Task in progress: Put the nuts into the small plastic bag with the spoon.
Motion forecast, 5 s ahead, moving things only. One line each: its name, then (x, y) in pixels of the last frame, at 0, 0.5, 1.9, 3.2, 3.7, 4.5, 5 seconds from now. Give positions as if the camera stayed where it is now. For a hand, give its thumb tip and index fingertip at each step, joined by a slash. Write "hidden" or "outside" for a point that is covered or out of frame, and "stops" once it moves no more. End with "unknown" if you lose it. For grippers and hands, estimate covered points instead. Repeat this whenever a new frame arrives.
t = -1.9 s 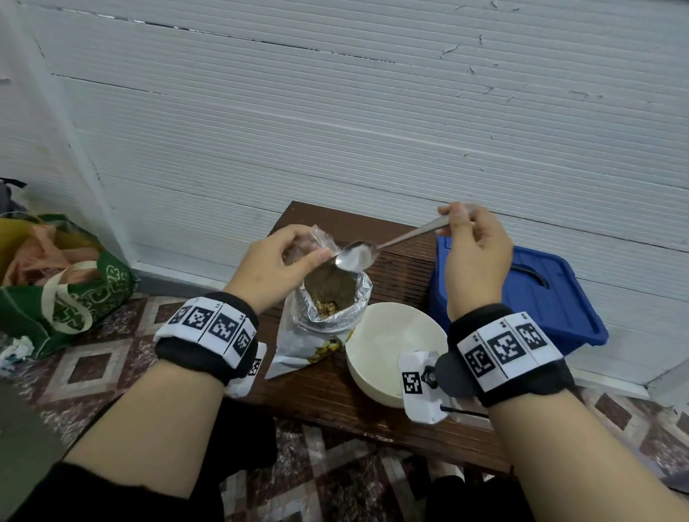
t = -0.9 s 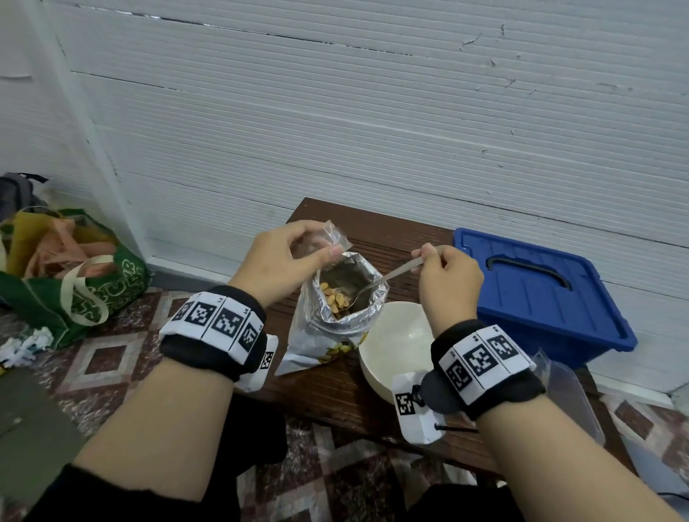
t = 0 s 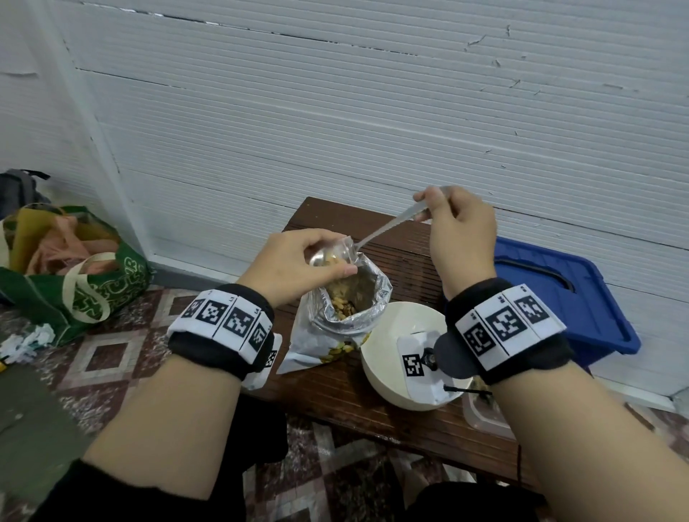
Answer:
metal spoon: (385, 227) (410, 238) (397, 274) (385, 223) (409, 240) hidden hidden
small clear plastic bag: (329, 254) (327, 239) (331, 240) (336, 246) (321, 225) (398, 257) (453, 281)
left hand: (356, 272)/(350, 244) (344, 252)/(334, 240) (348, 254)/(337, 244) (364, 263)/(352, 237) (339, 233)/(331, 222) (412, 251)/(411, 218) (452, 289)/(450, 242)
right hand: (435, 188)/(412, 197) (470, 195)/(448, 207) (455, 241)/(432, 249) (435, 189)/(413, 198) (475, 203)/(451, 211) (436, 213)/(420, 245) (459, 238)/(452, 258)

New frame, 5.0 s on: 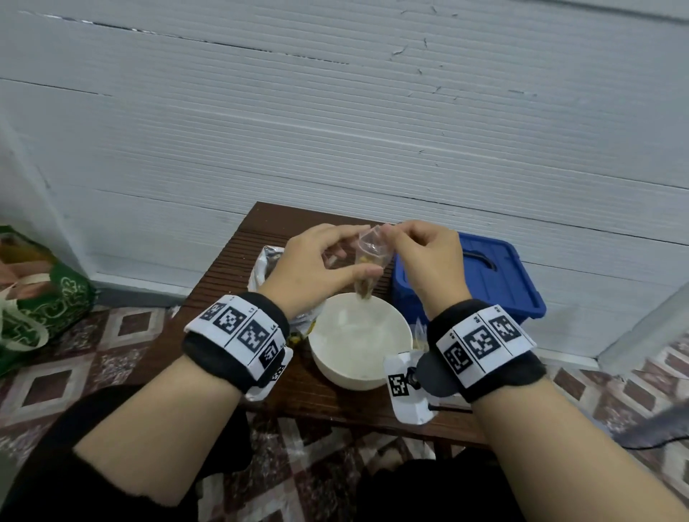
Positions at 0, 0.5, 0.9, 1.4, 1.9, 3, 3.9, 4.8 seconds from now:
small clear plastic bag: (369, 262) (388, 274) (405, 284) (508, 325) (490, 358) (475, 349) stops
left hand: (377, 271)/(373, 230) (393, 282)/(393, 247) (403, 294)/(402, 264) (394, 312)/(395, 295) (383, 324)/(378, 302) (386, 326)/(392, 325) (376, 288)/(380, 283) (427, 335)/(417, 311)
right hand: (381, 226)/(377, 244) (403, 238)/(396, 252) (418, 251)/(409, 263) (520, 292)/(513, 307) (490, 329)/(488, 343) (463, 298)/(461, 302) (421, 319)/(424, 322) (423, 317)/(417, 314)

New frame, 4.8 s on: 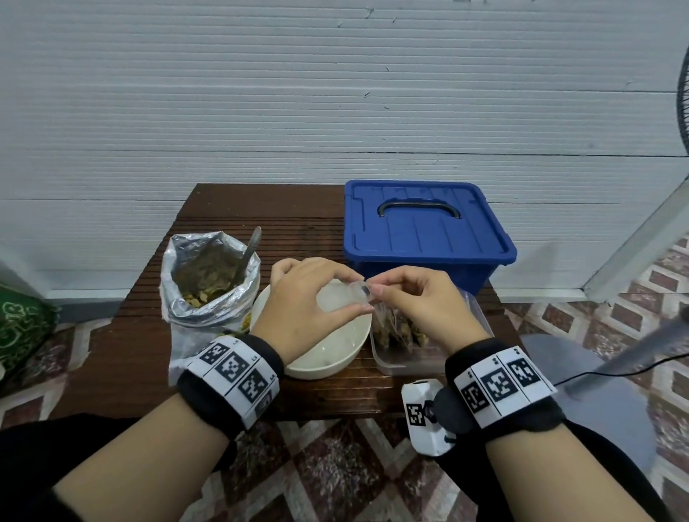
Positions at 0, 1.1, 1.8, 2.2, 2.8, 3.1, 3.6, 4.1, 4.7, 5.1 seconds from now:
metal spoon: (247, 255) (247, 255) (217, 252) (233, 267) (256, 252) (267, 229) (248, 228) (230, 214) (254, 204) (207, 266)
small clear plastic bag: (353, 293) (227, 170) (172, 247) (171, 251) (146, 247) (163, 256) (180, 260) (181, 252) (151, 239) (158, 247)
left hand: (376, 312)/(364, 284) (271, 176)/(238, 139) (200, 262)/(186, 235) (202, 271)/(190, 237) (182, 264)/(170, 227) (193, 278)/(184, 241) (213, 287)/(199, 254) (223, 268)/(206, 255) (182, 250)/(176, 236) (194, 261)/(184, 244)
right hand: (372, 290)/(366, 287) (311, 234)/(313, 230) (225, 218)/(222, 226) (236, 239)/(230, 250) (295, 201)/(277, 220) (320, 167)/(300, 186) (294, 172)/(271, 194) (265, 164)/(246, 186) (307, 141)/(283, 154) (206, 253)/(206, 259)

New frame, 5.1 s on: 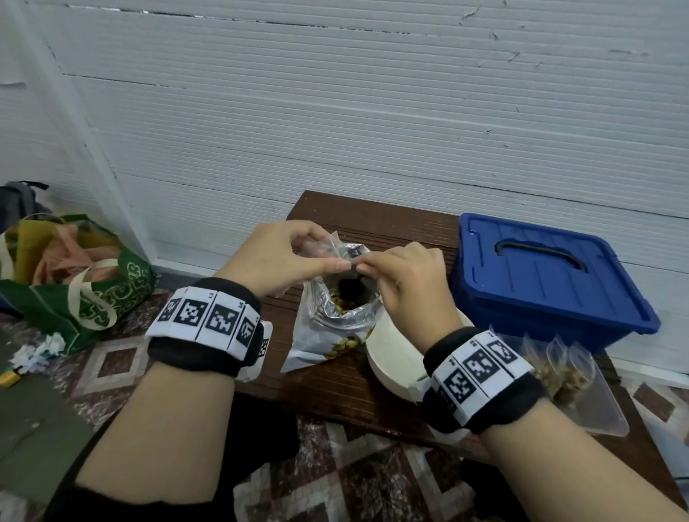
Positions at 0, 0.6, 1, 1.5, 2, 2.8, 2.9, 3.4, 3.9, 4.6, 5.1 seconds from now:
metal spoon: (360, 276) (380, 280) (396, 271) (416, 232) (387, 223) (375, 268) (365, 277) (380, 280) (396, 266) (421, 237) (406, 238)
small clear plastic bag: (321, 250) (322, 252) (321, 241) (324, 255) (338, 253) (314, 244) (314, 246) (313, 254) (308, 256) (328, 257) (342, 260)
left hand: (351, 269)/(338, 251) (356, 268)/(342, 253) (346, 256)/(333, 245) (349, 278)/(337, 253) (367, 270)/(353, 250) (344, 249)/(329, 245) (344, 249)/(330, 244) (345, 254)/(332, 247) (339, 251)/(329, 247) (352, 278)/(342, 259) (376, 280)/(356, 257)
right hand: (364, 263)/(353, 268) (402, 243)/(387, 260) (437, 229)/(418, 245) (482, 184)/(456, 199) (436, 183)/(413, 193) (384, 232)/(370, 246) (368, 247)/(355, 262) (397, 249)/(381, 264) (446, 226)/(424, 239) (485, 191)/(459, 204) (462, 196)/(438, 210)

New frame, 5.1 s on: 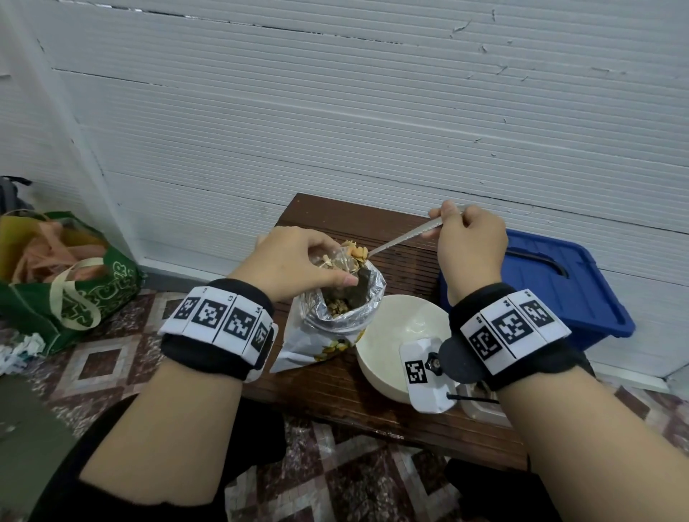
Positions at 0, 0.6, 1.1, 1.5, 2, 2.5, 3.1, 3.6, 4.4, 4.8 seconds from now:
metal spoon: (396, 241) (393, 241) (394, 226) (396, 220) (392, 258) (382, 277) stops
small clear plastic bag: (334, 262) (335, 264) (322, 265) (316, 267) (310, 247) (375, 237) (493, 260) (500, 332) (518, 356) (545, 368)
left hand: (367, 281)/(348, 259) (371, 285)/(349, 263) (351, 270)/(338, 264) (345, 260)/(334, 254) (336, 244)/(332, 236) (394, 219)/(385, 201) (506, 249)/(496, 222) (505, 353)/(500, 304) (498, 351)/(477, 319) (462, 317)/(455, 300)
right hand: (451, 202)/(427, 215) (442, 202)/(419, 215) (452, 186)/(429, 193) (459, 185)/(436, 190) (441, 215)/(424, 225) (420, 238)/(395, 253) (554, 230)/(514, 254) (507, 302)/(501, 322) (520, 327)/(519, 337) (555, 336)/(563, 355)

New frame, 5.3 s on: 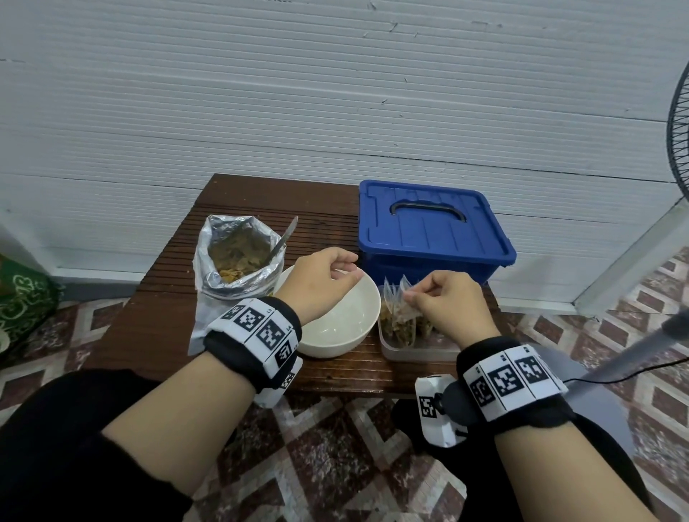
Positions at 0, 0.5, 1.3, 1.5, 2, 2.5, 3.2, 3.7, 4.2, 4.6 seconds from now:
small clear plastic bag: (405, 315) (399, 321) (392, 324) (393, 327) stops
small clear plastic bag: hidden hidden hidden hidden (344, 305) (376, 272) (377, 280) (373, 286) stops
left hand: (360, 269)/(357, 257) (359, 269)/(357, 256) (351, 323)/(342, 287) (345, 337)/(343, 304) (345, 297)/(346, 293) (356, 261)/(362, 263) (357, 264)/(354, 254) (391, 314)/(390, 263) (396, 320)/(384, 271) (394, 317)/(386, 268)
right hand: (403, 293)/(408, 300) (397, 300)/(399, 304) (379, 321)/(390, 330) (385, 302)/(392, 308) (387, 294)/(387, 293) (371, 288)/(381, 269) (394, 287)/(396, 304) (381, 293)/(385, 308) (398, 275)/(383, 299) (393, 282)/(390, 302)

